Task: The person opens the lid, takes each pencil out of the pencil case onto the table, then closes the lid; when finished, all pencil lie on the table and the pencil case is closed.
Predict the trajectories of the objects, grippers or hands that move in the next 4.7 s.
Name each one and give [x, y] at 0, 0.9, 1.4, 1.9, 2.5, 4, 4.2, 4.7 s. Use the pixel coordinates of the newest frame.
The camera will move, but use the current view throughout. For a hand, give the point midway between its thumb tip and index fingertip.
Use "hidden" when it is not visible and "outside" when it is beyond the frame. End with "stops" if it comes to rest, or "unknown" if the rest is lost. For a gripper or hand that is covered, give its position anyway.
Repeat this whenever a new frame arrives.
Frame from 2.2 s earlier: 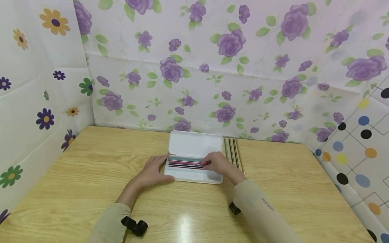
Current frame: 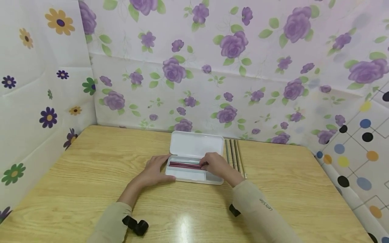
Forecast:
red pencil: [188, 164] [207, 141] [232, 141] [246, 152] [247, 158] stops
right hand: [199, 166] [208, 150] [229, 147] [242, 155] [243, 161] [216, 155] [209, 158] [203, 163]

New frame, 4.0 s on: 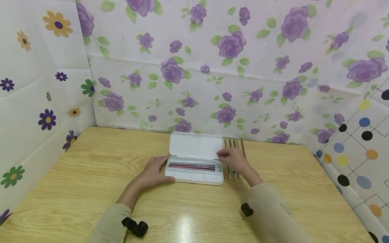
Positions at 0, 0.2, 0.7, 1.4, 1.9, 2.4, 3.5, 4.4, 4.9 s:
teal green pencil: [193, 163] [193, 163] [193, 163] [189, 162] [189, 163] [194, 150] [238, 138] [251, 158] [251, 158]
right hand: [215, 155] [208, 159] [202, 163] [200, 164] [200, 163] [201, 156] [236, 148] [247, 161] [247, 161]

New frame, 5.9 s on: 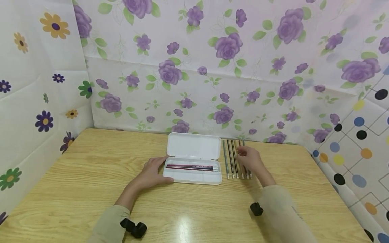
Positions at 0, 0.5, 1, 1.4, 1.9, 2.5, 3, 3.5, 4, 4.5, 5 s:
red pencil: [190, 166] [190, 166] [190, 166] [190, 166] [188, 166] [188, 164] [198, 148] [220, 134] [240, 140] [252, 152] [252, 159]
right hand: [233, 151] [209, 158] [201, 164] [199, 165] [199, 166] [199, 165] [205, 155] [222, 144] [238, 147] [249, 156] [249, 163]

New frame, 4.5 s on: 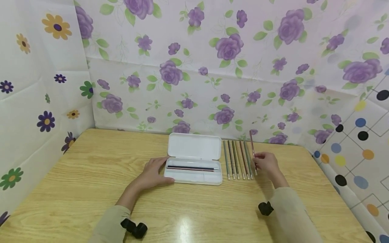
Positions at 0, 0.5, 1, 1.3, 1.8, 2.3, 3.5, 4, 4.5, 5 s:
dark blue pencil: [191, 167] [191, 167] [191, 167] [191, 167] [191, 167] [189, 166] [188, 164] [196, 149] [210, 140] [228, 142]
right hand: [250, 157] [249, 164] [249, 163] [248, 159] [216, 158] [200, 164] [199, 165] [202, 157] [211, 149] [228, 148]

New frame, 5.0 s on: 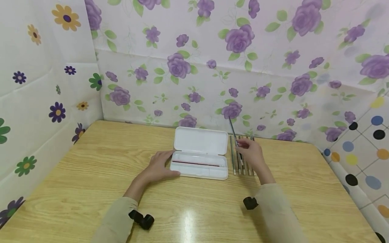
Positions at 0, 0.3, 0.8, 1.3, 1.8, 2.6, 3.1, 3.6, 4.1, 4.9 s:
dark blue pencil: [235, 138] [249, 143] [261, 150] [262, 158] [261, 157] stops
right hand: [234, 144] [246, 147] [258, 153] [260, 160] [259, 160] [259, 155] [228, 151] [208, 159] [203, 162] [204, 163]

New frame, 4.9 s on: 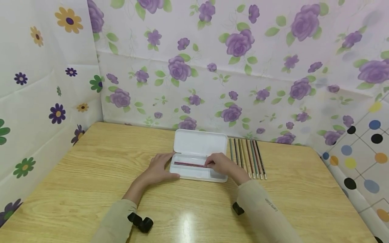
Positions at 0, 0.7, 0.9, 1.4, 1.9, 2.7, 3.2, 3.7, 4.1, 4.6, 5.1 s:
red pencil: [195, 165] [200, 154] [202, 153] [222, 145] [241, 143] [264, 152] [266, 159] stops
right hand: [204, 165] [206, 157] [209, 156] [225, 151] [240, 148] [261, 154] [262, 162] [262, 162] [258, 155] [224, 156] [212, 161]

